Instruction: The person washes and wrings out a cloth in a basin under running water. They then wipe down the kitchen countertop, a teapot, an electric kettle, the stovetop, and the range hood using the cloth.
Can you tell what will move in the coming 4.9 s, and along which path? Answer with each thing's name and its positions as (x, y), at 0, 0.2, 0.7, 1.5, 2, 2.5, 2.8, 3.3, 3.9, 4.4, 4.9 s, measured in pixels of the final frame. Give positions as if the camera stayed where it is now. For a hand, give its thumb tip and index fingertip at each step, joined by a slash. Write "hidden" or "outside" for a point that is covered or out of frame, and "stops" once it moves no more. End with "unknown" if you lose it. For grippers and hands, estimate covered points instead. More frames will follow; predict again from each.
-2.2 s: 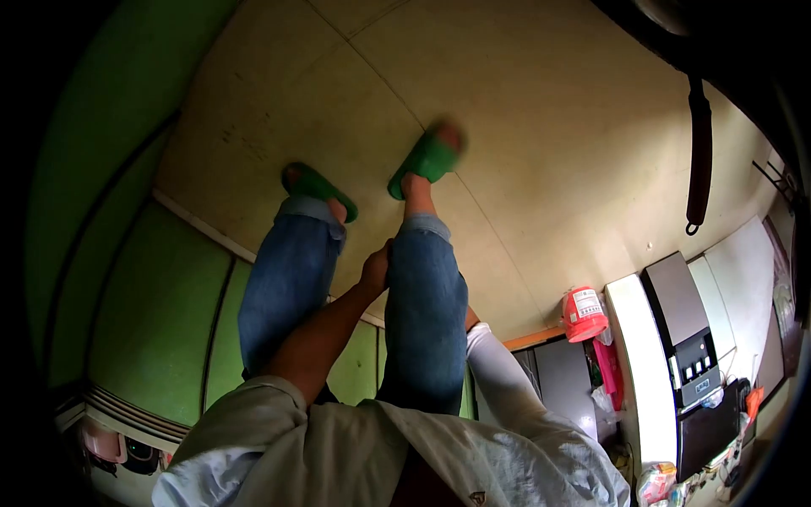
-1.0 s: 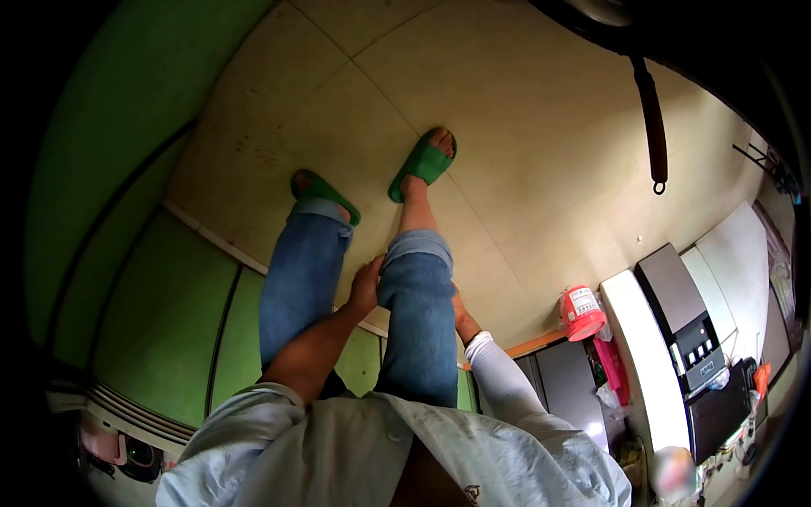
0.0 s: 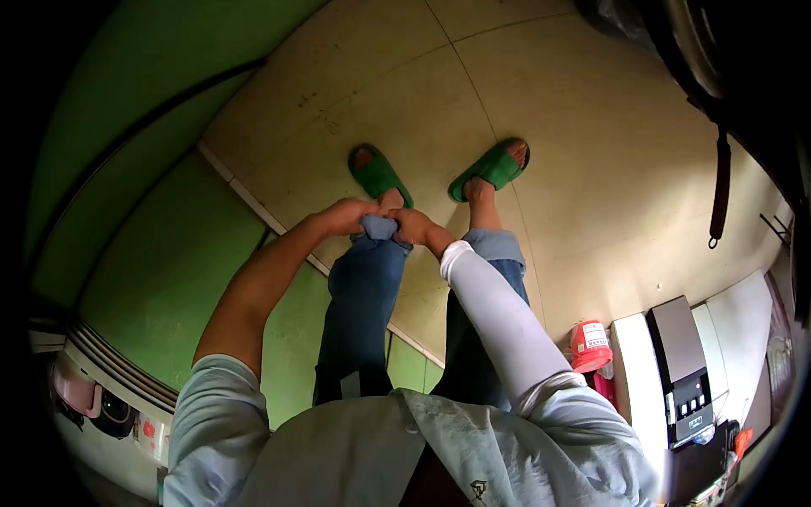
left hand: (366, 228)/(373, 221) (355, 236)/(359, 228) (342, 277)/(347, 272) (255, 311)/(248, 286) unknown
right hand: (396, 235)/(386, 220) (395, 255)/(399, 240) (403, 296)/(404, 284) (561, 233)/(561, 205) unknown

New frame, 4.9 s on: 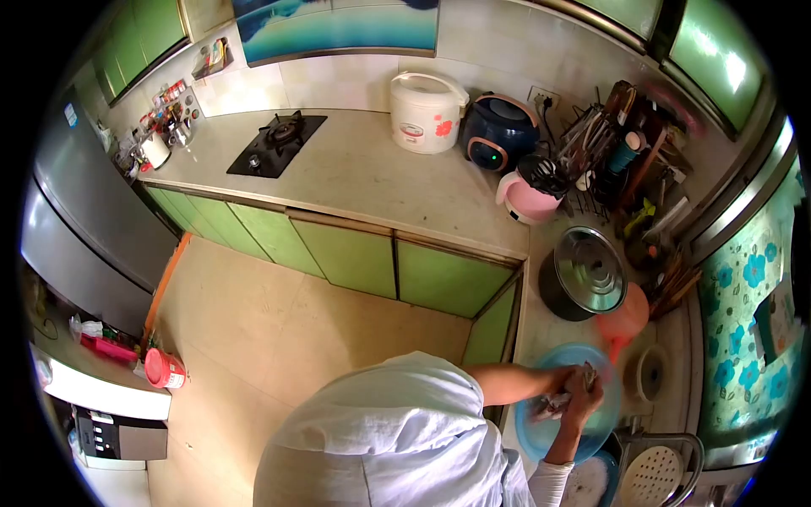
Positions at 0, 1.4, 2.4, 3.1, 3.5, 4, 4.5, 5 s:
pink and white cloth: (564, 394) (564, 390) (554, 386) (561, 391) (585, 393) (586, 387) (585, 418) (577, 416)
left hand: (578, 377)/(581, 381) (579, 368)/(566, 381) (583, 365)/(577, 379) (579, 382)/(579, 370) (594, 373)/(593, 395) (601, 394)/(599, 402) (598, 413)/(596, 425) (586, 425)/(584, 424)
right hand: (581, 371)/(583, 368) (573, 392)/(592, 391) (562, 374)/(568, 373) (551, 390)/(577, 388) (602, 391)/(604, 385) (584, 402)/(608, 390) (623, 413)/(618, 386) (595, 393)/(594, 396)

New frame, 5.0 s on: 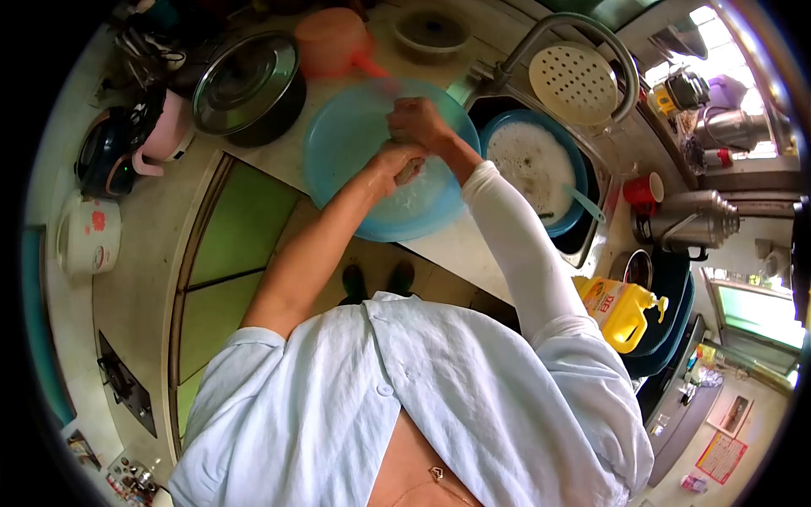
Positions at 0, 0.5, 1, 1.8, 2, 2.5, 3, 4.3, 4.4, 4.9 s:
pink and white cloth: (411, 155) (424, 134) (418, 124) (195, 182) (173, 214) (155, 226) (142, 235) stops
dark gray rag: hidden hidden hidden hidden hidden hidden (546, 172) (573, 176) (557, 185) (534, 167)
left hand: (428, 149)/(428, 150) (437, 133)/(452, 144) (431, 145)/(427, 138) (208, 175)/(208, 172) (182, 203)/(182, 207) (157, 223)/(163, 228) (146, 222)/(149, 225) (198, 344)/(200, 345) (203, 363)/(204, 365) (242, 438)/(243, 437)
right hand: (390, 121)/(396, 124) (444, 95)/(411, 92) (404, 109)/(409, 101) (509, 172)/(510, 172) (503, 169)/(509, 161) (464, 144)/(471, 127) (541, 161)/(549, 157) (545, 181)/(542, 173) (549, 189)/(549, 178) (534, 163)/(538, 160)

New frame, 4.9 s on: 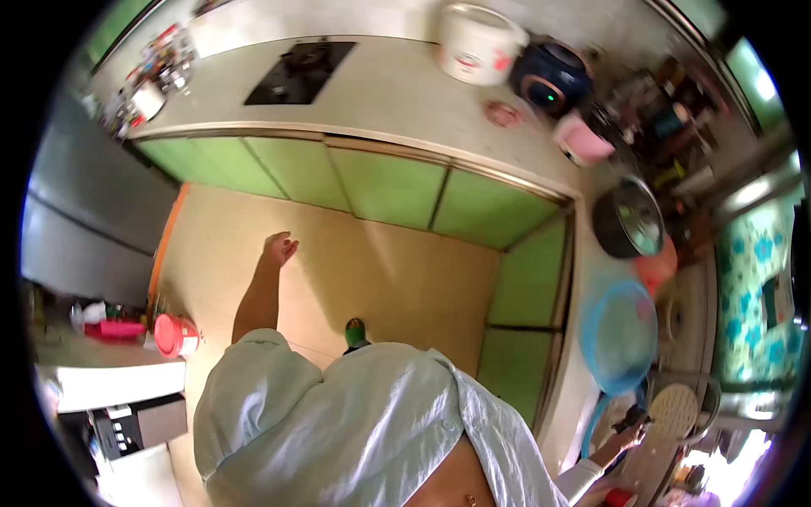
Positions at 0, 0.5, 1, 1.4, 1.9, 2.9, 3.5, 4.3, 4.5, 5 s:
pink and white cloth: (504, 114) (504, 114) (504, 114) (504, 114) (510, 124) (205, 110) (201, 95) (197, 80) (191, 93) (196, 85)
dark gray rag: (632, 420) (462, 166) (395, 101) (393, 105) (393, 105) hidden hidden hidden hidden hidden
left hand: (288, 232)/(287, 232) (227, 261)/(228, 259) (219, 240)/(219, 241) (220, 221)/(221, 223) (225, 228)/(224, 225) (163, 263)/(166, 265) (153, 219)/(157, 221) (138, 158)/(140, 160) (149, 117)/(151, 116) (168, 81)/(170, 85)
right hand: (645, 415)/(642, 417) (442, 152)/(446, 155) (382, 101)/(386, 90) (449, 88)/(458, 73) (507, 117)/(512, 114) (200, 127)/(203, 113) (158, 128)/(159, 124) (198, 85)/(201, 80) (189, 99)/(191, 93) (193, 90)/(194, 84)

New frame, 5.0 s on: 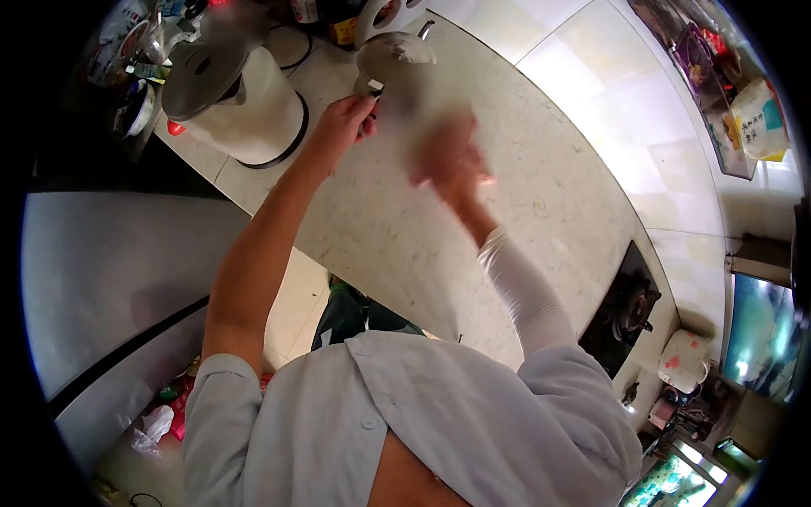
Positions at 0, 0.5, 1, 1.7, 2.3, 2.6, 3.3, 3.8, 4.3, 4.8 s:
pink and white cloth: (450, 152) (408, 105) (443, 25) (572, 42) (442, 13) (509, 66) (284, 128) (316, 132) (358, 118) (315, 112)
stainless steel teapot: (397, 71) (331, 149) (327, 177) (342, 161) (344, 167) (344, 160) (357, 143) (346, 162) (343, 149) (346, 155)
left hand: (372, 99)/(375, 116) (293, 176)/(285, 201) (289, 200)/(281, 219) (302, 184)/(294, 205) (301, 193)/(295, 207) (308, 178)/(298, 200) (332, 182)/(311, 129) (337, 182)/(312, 130) (338, 186)/(304, 116) (342, 185)/(310, 113)
right hand: (431, 157)/(438, 134) (391, 136)/(388, 121) (419, 34)/(429, 18) (569, 55)/(583, 42) (423, 24)/(423, 14) (487, 72)/(494, 63) (310, 174)/(297, 148) (343, 102)/(350, 89) (389, 101)/(395, 86) (328, 134)/(332, 112)

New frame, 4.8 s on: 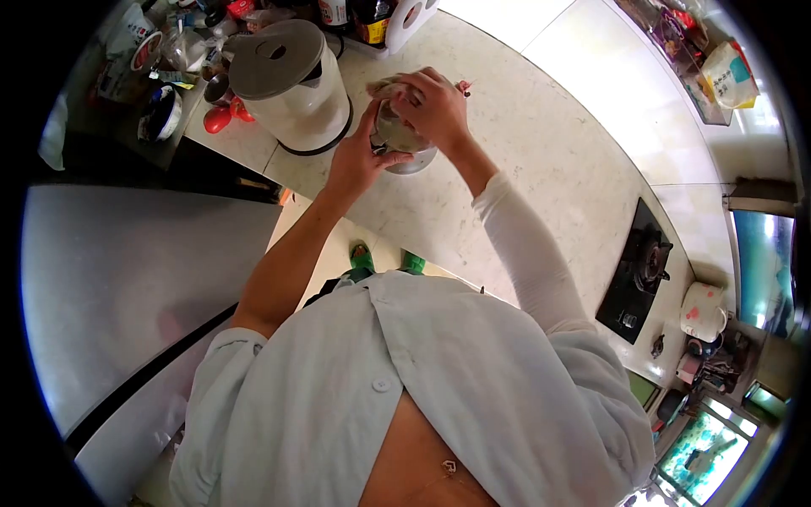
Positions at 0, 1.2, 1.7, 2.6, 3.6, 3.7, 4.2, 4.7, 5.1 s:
pink and white cloth: (405, 91) (445, 133) (453, 132) (455, 147) (499, 159) (515, 127) (480, 83) (482, 122) (492, 140)
stainless steel teapot: (404, 134) (427, 135) (435, 137) (438, 126) (459, 125) (454, 125) (465, 132) stops
left hand: (411, 156)/(379, 97) (418, 147)/(443, 97) (435, 147)/(447, 96) (433, 137)/(457, 92) (445, 144)/(461, 69) (439, 138)/(452, 72) (426, 132)/(474, 91) (455, 150)/(473, 88) (448, 144)/(474, 87)
right hand: (397, 114)/(398, 97) (445, 135)/(447, 133) (448, 131)/(446, 131) (459, 128)/(458, 124) (505, 132)/(508, 126) (522, 109)/(520, 103) (477, 84)/(468, 81) (488, 119)/(481, 117) (479, 153)/(492, 130)

